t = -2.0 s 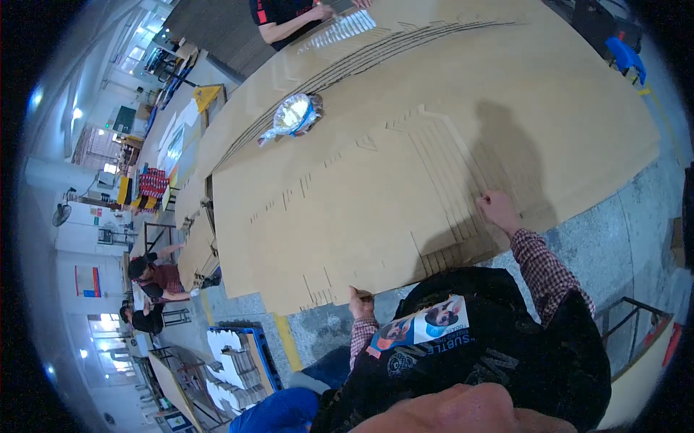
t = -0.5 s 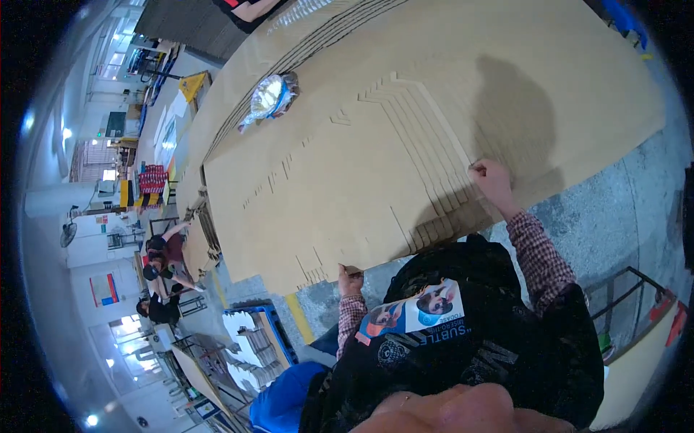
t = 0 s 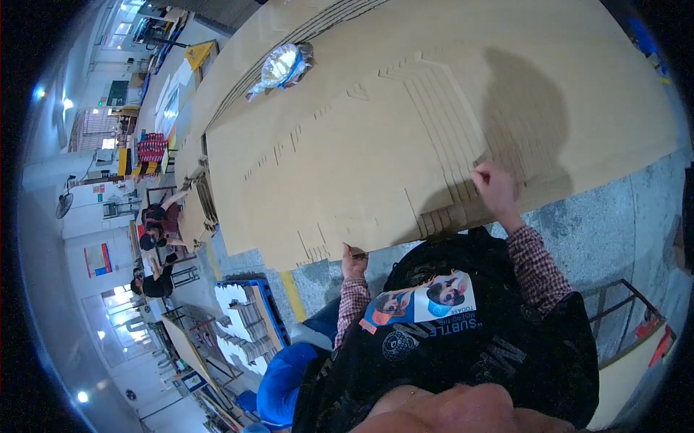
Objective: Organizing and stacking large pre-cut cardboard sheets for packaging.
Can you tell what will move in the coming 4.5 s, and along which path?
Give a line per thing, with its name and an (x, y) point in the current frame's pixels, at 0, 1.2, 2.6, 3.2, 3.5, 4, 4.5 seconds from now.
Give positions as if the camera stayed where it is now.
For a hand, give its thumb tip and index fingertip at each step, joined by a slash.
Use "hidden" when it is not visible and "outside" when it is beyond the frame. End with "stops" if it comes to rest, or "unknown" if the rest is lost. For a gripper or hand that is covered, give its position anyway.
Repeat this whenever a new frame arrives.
fanned stack of pre-cut brown cardboard sheets: (461, 132) (457, 147) (464, 147) (455, 151) (455, 151) (447, 140) (440, 142)
left hand: (342, 244)/(349, 243) (341, 255)/(349, 258) (451, 50)/(445, 50) (398, 187)/(369, 192) (401, 233)/(412, 249) (406, 223)/(403, 231) (407, 229)/(408, 225)
right hand: (475, 174)/(479, 174) (477, 216)/(484, 213) (569, 183)/(545, 187) (524, 69)/(513, 69) (342, 80)/(345, 62) (320, 110)/(336, 105) (315, 108)/(332, 102)

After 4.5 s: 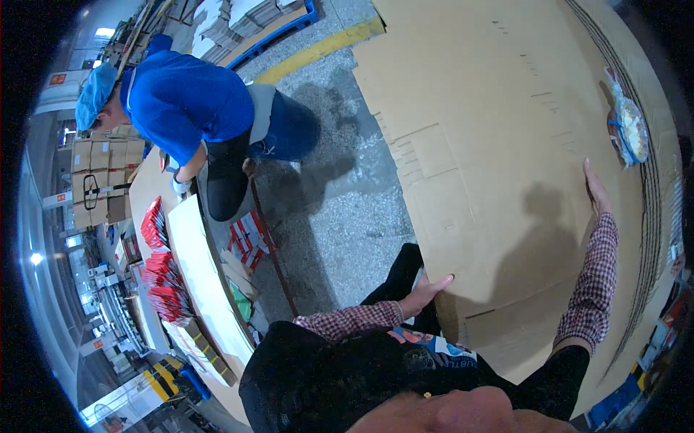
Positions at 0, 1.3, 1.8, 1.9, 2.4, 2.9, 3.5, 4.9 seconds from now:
fanned stack of pre-cut brown cardboard sheets: (504, 244) (479, 258) (508, 298) (507, 300) (507, 304) (512, 329) (523, 381) (513, 391)
left hand: (447, 276)/(445, 262) (424, 257)/(432, 255) (436, 237)/(443, 229) (437, 235)/(443, 228) (438, 224)/(449, 221) (439, 216)/(446, 214) (563, 355)/(571, 341) (553, 397)/(556, 388)
right hand: (586, 160)/(580, 168) (508, 318)/(523, 307) (475, 388)/(483, 384) (477, 387)/(484, 381) (482, 388)/(488, 382) (459, 406)/(460, 404) (448, 428)/(453, 419) outside/(471, 428)

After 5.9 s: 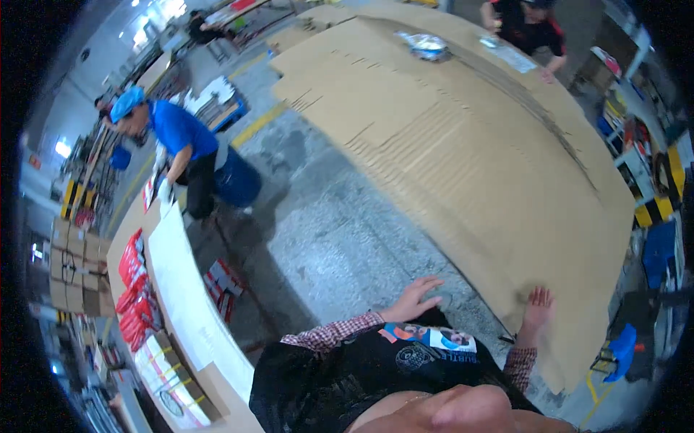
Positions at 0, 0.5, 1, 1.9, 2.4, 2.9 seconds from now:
left hand: (439, 299)/(442, 281) (314, 237)/(315, 226) (253, 187)/(253, 184) (261, 98)/(266, 98) (244, 79)/(248, 80) (234, 75)/(238, 75)
right hand: (554, 298)/(547, 290) (431, 165)/(426, 163) (300, 88)/(296, 89) (288, 51)/(283, 50) (283, 52)/(280, 53) (294, 60)/(297, 61)

